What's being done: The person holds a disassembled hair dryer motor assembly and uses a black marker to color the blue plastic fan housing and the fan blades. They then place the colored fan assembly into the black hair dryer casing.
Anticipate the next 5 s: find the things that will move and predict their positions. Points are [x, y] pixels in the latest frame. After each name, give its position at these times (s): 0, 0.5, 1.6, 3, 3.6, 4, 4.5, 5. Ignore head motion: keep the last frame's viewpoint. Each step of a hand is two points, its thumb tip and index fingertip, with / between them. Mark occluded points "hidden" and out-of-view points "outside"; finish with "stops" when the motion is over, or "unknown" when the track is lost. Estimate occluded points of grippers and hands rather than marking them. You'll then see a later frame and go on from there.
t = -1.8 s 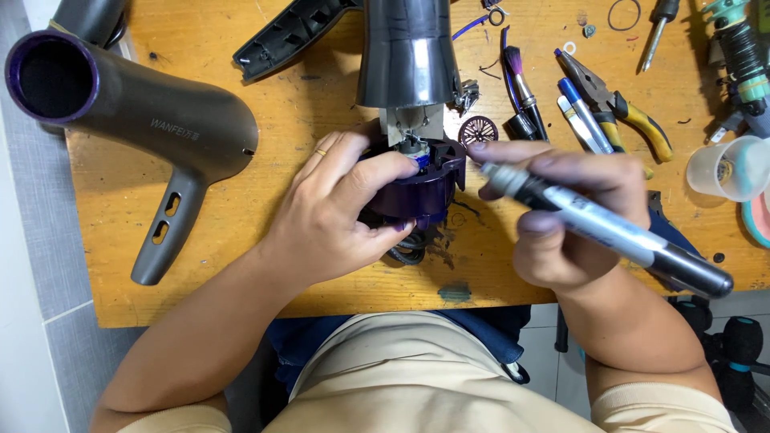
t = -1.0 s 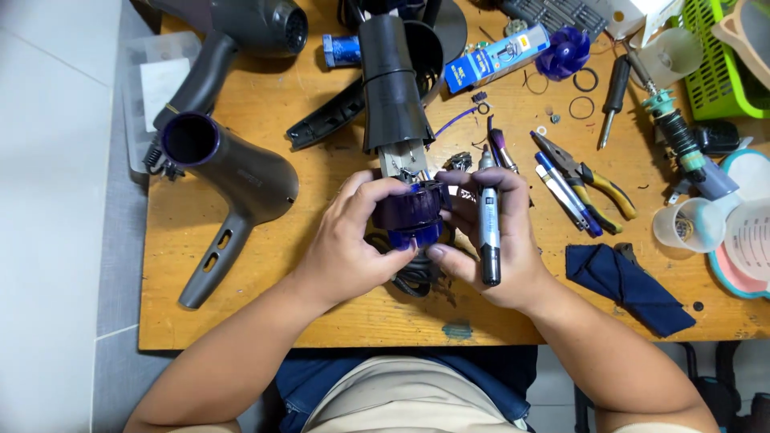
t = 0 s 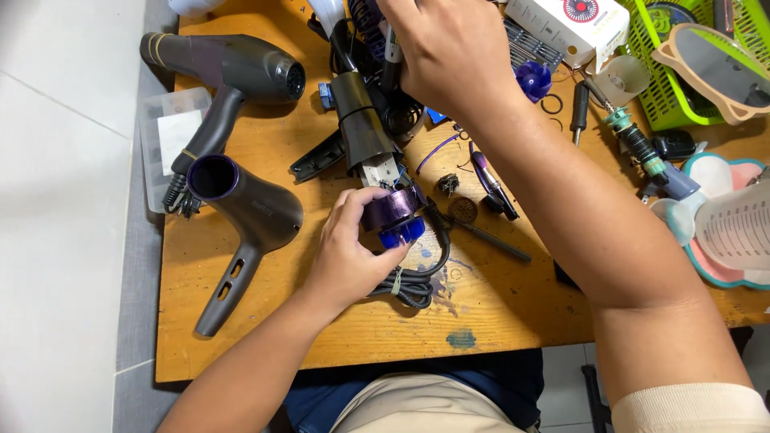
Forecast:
hair dryer motor and fan assembly: [375, 162] [376, 161] [399, 167] [343, 196] [316, 184] [335, 188] [325, 183] [325, 183]
black and silver marker: [458, 63] [490, 63] [480, 213] [507, 183] [508, 180] [497, 197] [486, 224] [507, 231]
black marker cap: [492, 204] [492, 204] hidden hidden [478, 181] [456, 202] [431, 231] [426, 233]
left hand: [404, 243]/[385, 195] [404, 245]/[389, 199] [433, 283]/[417, 213] [401, 227]/[365, 165] [347, 193]/[268, 155] [389, 227]/[325, 186] [427, 245]/[429, 218] [419, 243]/[428, 218]

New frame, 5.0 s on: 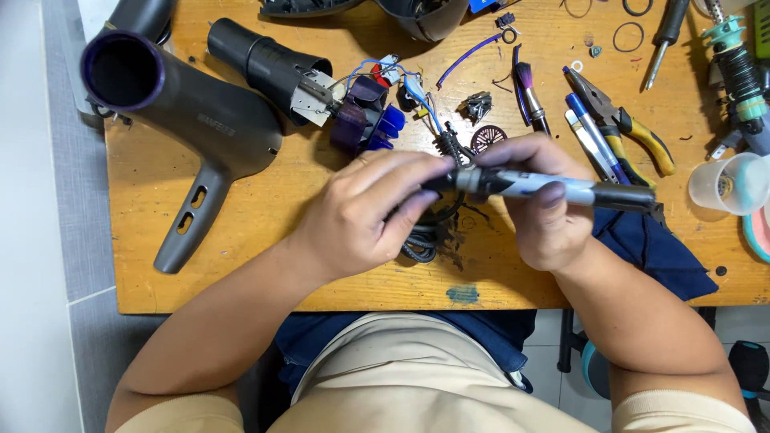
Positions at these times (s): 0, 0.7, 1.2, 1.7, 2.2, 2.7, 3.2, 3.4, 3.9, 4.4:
hair dryer motor and fan assembly: [307, 91] [307, 91] [307, 91] [307, 91] [307, 91] [309, 89] [309, 88] [313, 86] [401, 120] [567, 120]
black and silver marker: [553, 189] [533, 204] [650, 194] [572, 113] [564, 135] stops
black marker cap: [440, 182] [448, 216] [543, 194] [551, 136] [557, 90] stops
dark gray hair dryer casing with purple rim: [205, 120] [205, 120] [205, 120] [210, 116] [182, 138] [68, 206] [146, 203] [184, 196] [197, 191] [185, 145]
left hand: [428, 191]/[444, 159] [441, 221]/[455, 198] [464, 261]/[454, 213] [275, 175]/[131, 89] [246, 190]/[146, 133] [183, 253]/[126, 193] [139, 250]/[201, 199] [151, 239]/[220, 193] [155, 220]/[225, 186] [277, 202]/[202, 138]
right hand: [552, 192]/[483, 162] [513, 197]/[448, 190] [594, 178]/[539, 146] [574, 142]/[560, 88] [337, 182]/[369, 65] [349, 189]/[376, 71] [361, 170]/[379, 105] [366, 160]/[379, 109] [479, 211]/[531, 155] [574, 211]/[694, 194]

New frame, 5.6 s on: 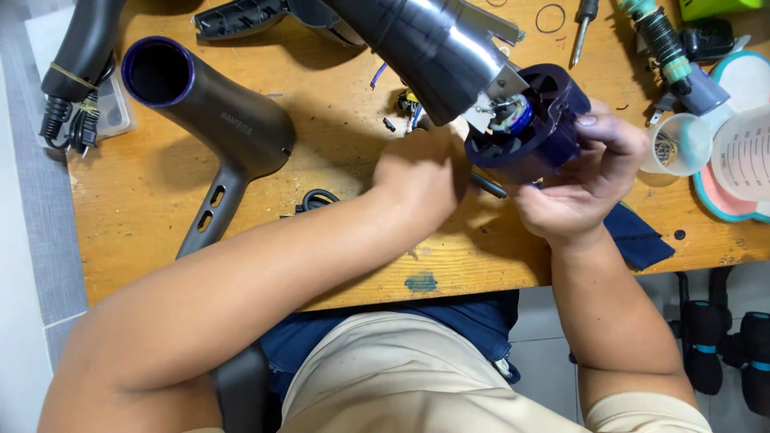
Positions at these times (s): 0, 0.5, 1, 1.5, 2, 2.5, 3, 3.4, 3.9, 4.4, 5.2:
hair dryer motor and fan assembly: [469, 82] [454, 90] [455, 78] [436, 87] [372, 131] [359, 137] stops
black and silver marker: [501, 120] [501, 120] [501, 120] [501, 120] [501, 120] [502, 109] [536, 124] [522, 52] [481, 70] [497, 71] [543, 148]
black marker cap: [487, 79] [487, 79] [487, 79] [487, 79] [487, 79] [488, 77] [495, 103] [503, 129] [483, 135] [464, 141] hidden
small round purple grille: hidden hidden hidden hidden [343, 278] [331, 253] [338, 143] [333, 138] [333, 136] [338, 135] [367, 146]
left hand: [445, 160]/[435, 125] [450, 151]/[449, 153] [457, 153]/[456, 157] [458, 265]/[461, 267] [358, 270]/[369, 257] [321, 227]/[366, 214] [327, 128]/[363, 96] [314, 136]/[350, 96] [332, 165]/[350, 99] [342, 172]/[356, 105] [386, 187]/[370, 124]
right hand: [519, 180]/[586, 136] [511, 179]/[573, 137] [504, 171]/[571, 129] [492, 178]/[548, 134] [417, 198]/[437, 160] [498, 135]/[510, 107] [552, 145]/[521, 101] [509, 72]/[500, 54] [468, 86]/[458, 70] [479, 81]/[475, 73] [493, 154]/[506, 125]

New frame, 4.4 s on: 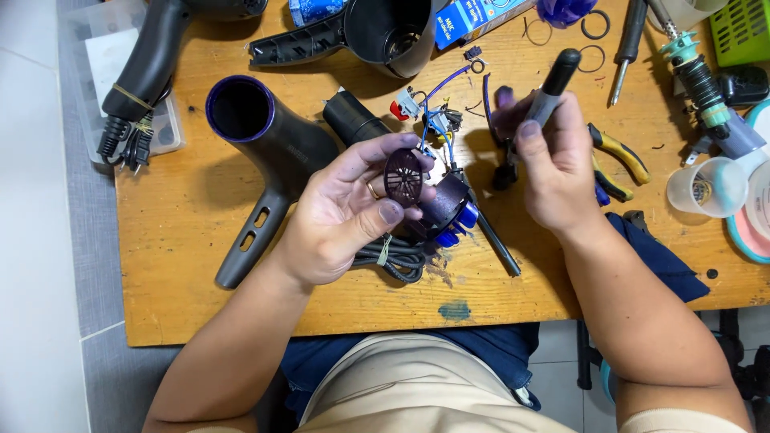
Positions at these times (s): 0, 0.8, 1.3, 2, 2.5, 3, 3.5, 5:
black and silver marker: [541, 111] [593, 192] [554, 216] [565, 213] [550, 222] [548, 217] stops
black marker cap: [505, 176] hidden hidden [495, 158] stops
small round purple grille: [403, 178] [427, 189] [425, 188] [425, 186] [424, 180] [425, 183] [426, 187] [432, 193]
left hand: [398, 210]/[411, 143] [434, 223]/[424, 162] [434, 220]/[420, 162] [433, 218]/[417, 160] [433, 211]/[416, 157] [429, 215]/[417, 158] [429, 217]/[418, 158] [429, 218]/[431, 162]
right hand: [526, 122]/[520, 111] [545, 197]/[558, 169] [537, 226]/[524, 205] [532, 220]/[547, 188] [537, 236]/[538, 200] [532, 235]/[533, 198] [535, 233]/[536, 198] [536, 234]/[542, 201]

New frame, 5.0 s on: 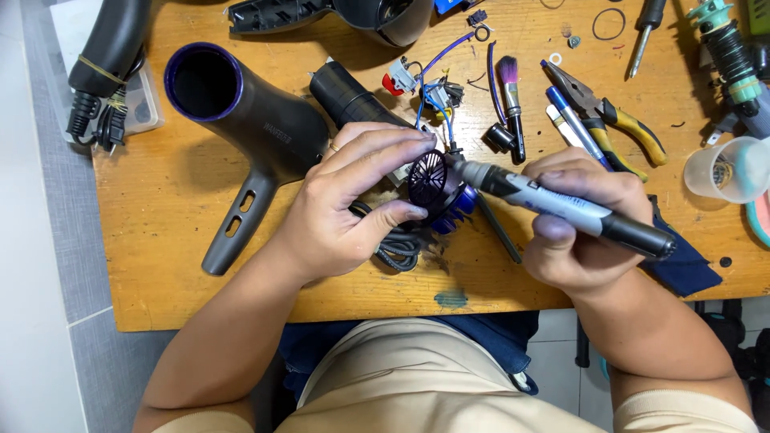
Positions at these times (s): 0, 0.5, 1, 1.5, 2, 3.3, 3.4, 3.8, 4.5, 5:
black and silver marker: [562, 207] [558, 207] [557, 229] [562, 231] [564, 231] [570, 218] [566, 230] [579, 257] [556, 265] [549, 259]
small round purple grille: [427, 179] [427, 179] [429, 188] [428, 184] [429, 187] [428, 188] [428, 187] [402, 199] [428, 222] [428, 214]
left hand: [423, 207]/[426, 145] [421, 207]/[426, 144] [428, 220]/[427, 155] [430, 218]/[425, 152] [429, 223]/[425, 154] [431, 224]/[423, 155] [429, 223]/[422, 156] [383, 231]/[423, 162] [408, 238]/[435, 190] [415, 238]/[443, 181]
right hand: [541, 226]/[549, 189] [537, 230]/[541, 191] [544, 245]/[541, 201] [542, 245]/[544, 202] [554, 248]/[548, 206] [560, 239]/[557, 197] [558, 249]/[553, 204] [581, 283]/[583, 231] [541, 293]/[541, 243] [536, 282]/[539, 232]

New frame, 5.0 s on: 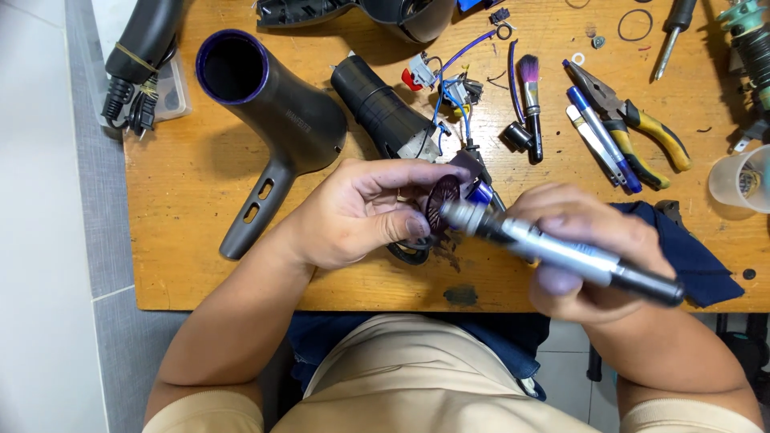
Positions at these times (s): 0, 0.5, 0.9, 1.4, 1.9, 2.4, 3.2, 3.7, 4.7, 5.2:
black and silver marker: [562, 253] [564, 240] [563, 233] [572, 238] [573, 242] [581, 230] [579, 227] [570, 229] [583, 232] [565, 235]
small round purple grille: [442, 204] [443, 199] [443, 197] [444, 190] [442, 182] [445, 186] [445, 189] [448, 185] [436, 172] [431, 175]
left hand: [427, 227]/[457, 173] [430, 230]/[450, 167] [430, 230]/[451, 166] [431, 223]/[447, 157] [429, 220]/[440, 152] [430, 214]/[447, 152] [432, 227]/[444, 148] [434, 224]/[448, 154] [422, 200]/[441, 135] [415, 197]/[441, 140]
right hand: [547, 275]/[553, 225] [554, 253]/[559, 210] [548, 257]/[555, 212] [561, 250]/[563, 208] [555, 258]/[563, 214] [562, 244]/[574, 200] [567, 247]/[577, 198] [558, 246]/[571, 199] [557, 241]/[568, 200] [552, 251]/[555, 208]

